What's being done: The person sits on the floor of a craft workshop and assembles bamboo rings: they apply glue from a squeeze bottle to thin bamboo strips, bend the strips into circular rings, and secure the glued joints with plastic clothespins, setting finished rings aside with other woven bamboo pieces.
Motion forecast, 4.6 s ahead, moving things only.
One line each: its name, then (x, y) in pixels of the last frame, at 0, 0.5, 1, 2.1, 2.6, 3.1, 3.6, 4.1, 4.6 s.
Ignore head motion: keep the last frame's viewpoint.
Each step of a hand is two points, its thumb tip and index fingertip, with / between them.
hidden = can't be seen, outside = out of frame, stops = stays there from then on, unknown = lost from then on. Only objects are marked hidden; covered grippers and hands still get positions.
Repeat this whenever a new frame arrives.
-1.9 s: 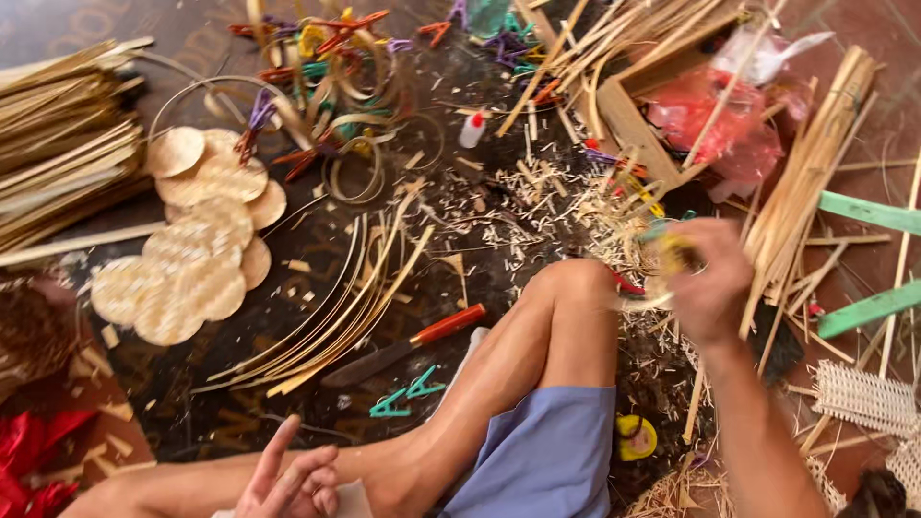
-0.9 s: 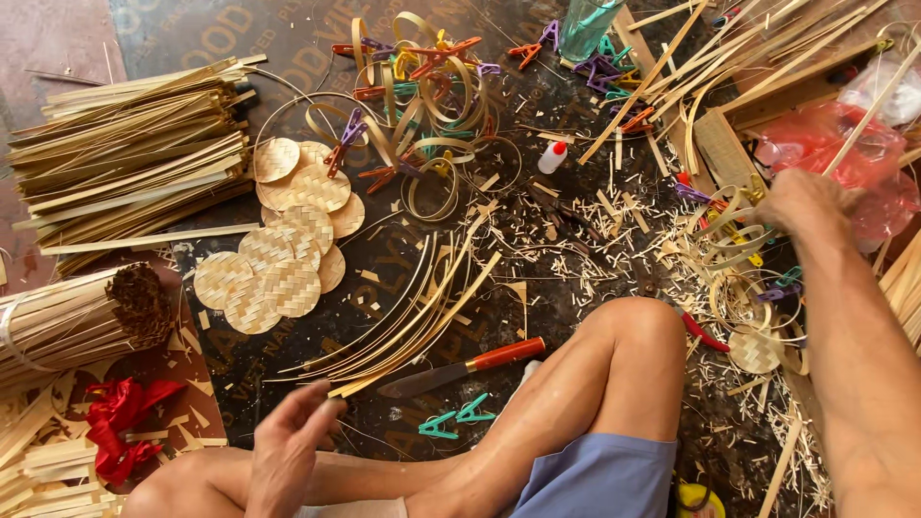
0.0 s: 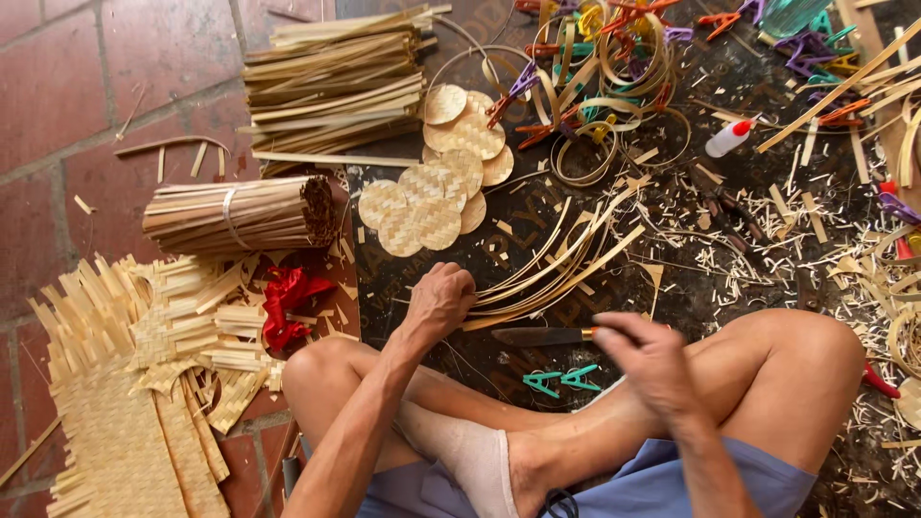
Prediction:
pale yellow bamboo strip: (554, 282) (517, 305) (497, 417) (462, 428) (461, 414) (448, 445) (459, 456) (469, 461) (471, 458)
left hand: (470, 289)/(470, 289) (436, 359)/(440, 354) (374, 444)/(374, 439) outside/(395, 509) (361, 502)/(364, 485) (409, 468)/(413, 452) (451, 481)/(455, 478) (457, 487)/(460, 484) (460, 475)/(462, 473)
right hand: (603, 336)/(599, 320) (570, 275)/(561, 259) (565, 317)/(556, 301) (505, 349)/(504, 358) (520, 341)/(512, 336) (483, 429)/(469, 412) (472, 478)/(455, 453) (488, 469)/(483, 459) (491, 469)/(484, 459)

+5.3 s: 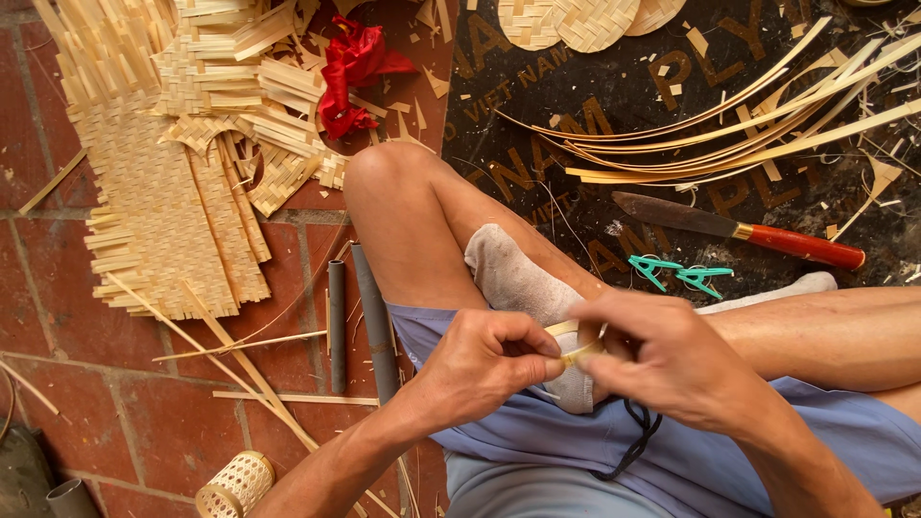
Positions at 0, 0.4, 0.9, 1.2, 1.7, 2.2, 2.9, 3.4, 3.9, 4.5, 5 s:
pale yellow bamboo strip: (574, 340) (578, 334) (587, 340) (591, 318) (584, 313) (566, 322) (530, 344) (534, 331) (546, 297) (544, 300) (559, 306)
white glue bottle with red cap: hidden hidden hidden hidden hidden outside outside outside (845, 241) (670, 346) (679, 362)
left hand: (556, 368)/(552, 360) (577, 377)/(557, 365) (600, 421)/(590, 399) (592, 385)/(578, 361) (578, 378)/(567, 339) (575, 393)/(568, 364) (535, 402)/(535, 367) (549, 383)/(545, 349) (574, 349)/(568, 316) (574, 360)/(569, 327) (586, 366)/(583, 334)
right hand: (592, 363)/(579, 324) (602, 367)/(614, 347) (632, 377)/(643, 358) (618, 357)/(632, 339) (594, 345)/(605, 330) (575, 379)/(579, 360) (764, 272)/(745, 200) outside (789, 282)/(831, 221) (701, 379)/(689, 315) (741, 397)/(689, 354)

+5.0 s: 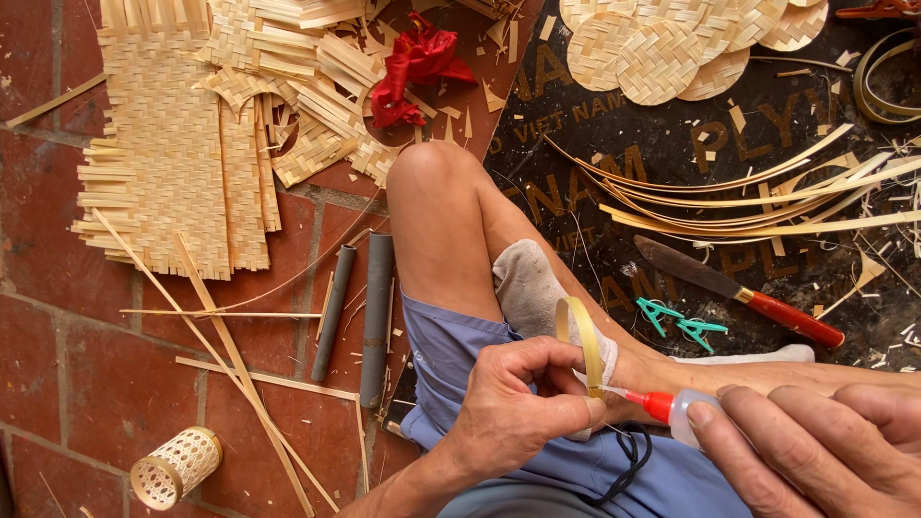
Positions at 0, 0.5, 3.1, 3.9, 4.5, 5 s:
pale yellow bamboo strip: (578, 344) (589, 352) (552, 300) (566, 321) (574, 325) (567, 330)
orange clothespin: hidden hidden hidden (682, 375) (592, 374) (579, 384)
left hand: (597, 405)/(596, 374) (603, 413)/(604, 380) (554, 354)/(555, 326) (561, 371)/(572, 343) (560, 374)/(572, 355) (546, 375)/(564, 348)
right hand: (734, 458)/(696, 411) (758, 430)/(691, 413) unknown

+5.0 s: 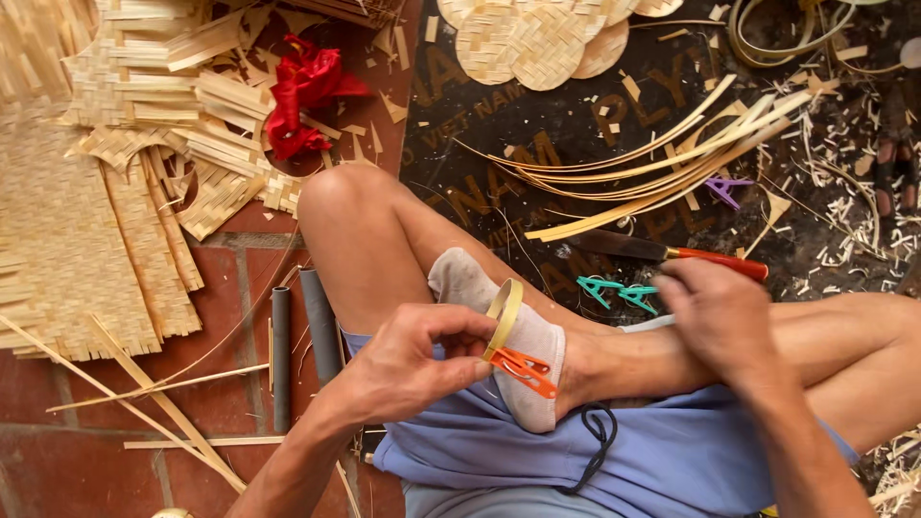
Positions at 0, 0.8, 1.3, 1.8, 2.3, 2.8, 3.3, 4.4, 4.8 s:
pale yellow bamboo strip: (502, 319) (507, 318) (506, 318) (486, 335) (558, 361) outside outside outside outside
golden bamboo strip: hidden hidden hidden hidden hidden hidden hidden (586, 216) (557, 184)
orange clothespin: (524, 371) (520, 379) (522, 370) (542, 355) (591, 351) outside outside outside outside
teal clothespin: (597, 289) (605, 278) (489, 309) (487, 271) (569, 277) hidden hidden outside outside
left hand: (490, 370)/(504, 338) (490, 354)/(514, 259) (496, 350)/(510, 264) (492, 314)/(510, 216) (523, 329)/(533, 260) (462, 286)/(478, 233) (480, 284)/(496, 245) (515, 254)/(508, 235) (545, 220)/(548, 200)
right hand: (649, 285)/(658, 264) (603, 292)/(577, 257) (488, 318)/(483, 281) (531, 327)/(502, 293) (581, 334)/(583, 298) outside outside outside outside

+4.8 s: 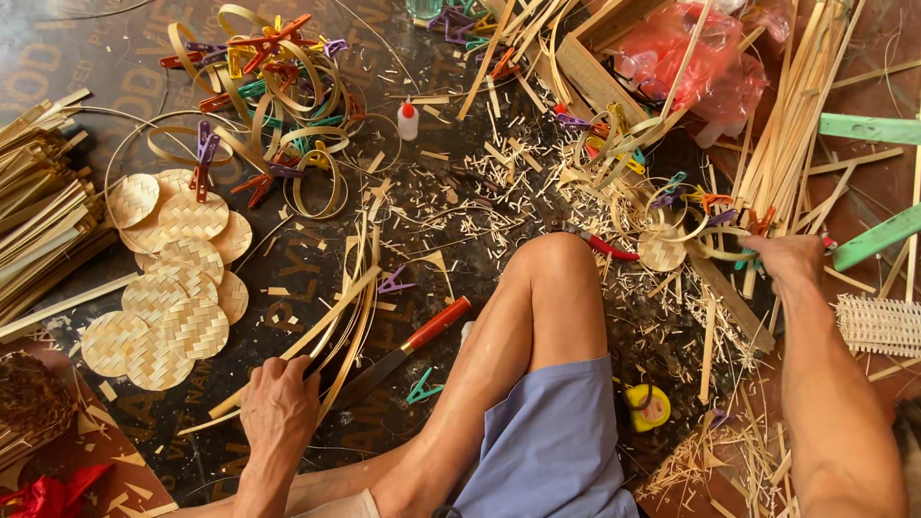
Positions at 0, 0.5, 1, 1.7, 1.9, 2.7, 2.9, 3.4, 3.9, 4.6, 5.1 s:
pale yellow bamboo strip: (724, 242) (703, 232) hidden hidden hidden hidden hidden hidden hidden hidden hidden
golden bamboo strip: (299, 347) (322, 347) (376, 398) (395, 408) (352, 435) (362, 506) (364, 506) (365, 503) (361, 497) (347, 487) (352, 491)
left hand: (316, 374)/(306, 361) (294, 398)/(294, 391) outside outside/(346, 515) outside outside outside outside outside outside outside
right hand: (748, 241)/(767, 255) (654, 300)/(647, 292) (401, 311)/(384, 314) (393, 304)/(378, 296) (370, 354)/(359, 340) (391, 493)/(385, 491) (393, 497)/(394, 494) (395, 498)/(399, 492) (390, 469)/(385, 458) (402, 497)/(394, 438) (399, 496)/(392, 465)

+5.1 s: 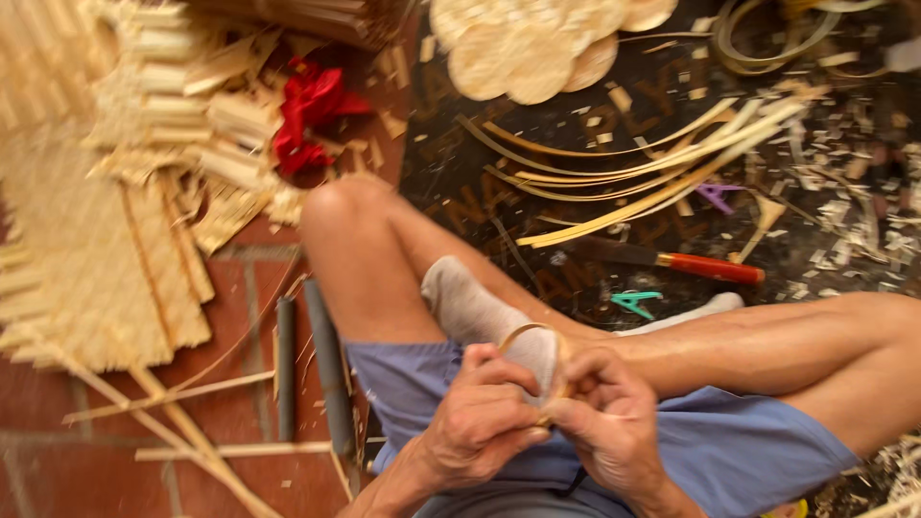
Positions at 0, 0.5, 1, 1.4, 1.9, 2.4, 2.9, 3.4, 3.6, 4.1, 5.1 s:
golden bamboo strip: (532, 367) (488, 376) (498, 357) (482, 352) (461, 369) (472, 335) (491, 269) (479, 265) (485, 275) (492, 282) (493, 284)
white glue bottle with red cap: (905, 55) (905, 55) outside outside outside (791, 172) (717, 201) (603, 230) (615, 279) (585, 314) (537, 329)
left hand: (548, 444)/(535, 426) (488, 439)/(482, 406) (508, 404)/(508, 386) (486, 400)/(484, 381) (462, 406)/(460, 387) (474, 374)/(474, 352) (506, 316)/(506, 300) (505, 308)/(504, 289) (510, 316)/(505, 301) (514, 325)/(510, 299) (518, 328)/(515, 301)
right hand: (561, 408)/(570, 378) (508, 426)/(503, 335) (621, 322)/(645, 276) unknown

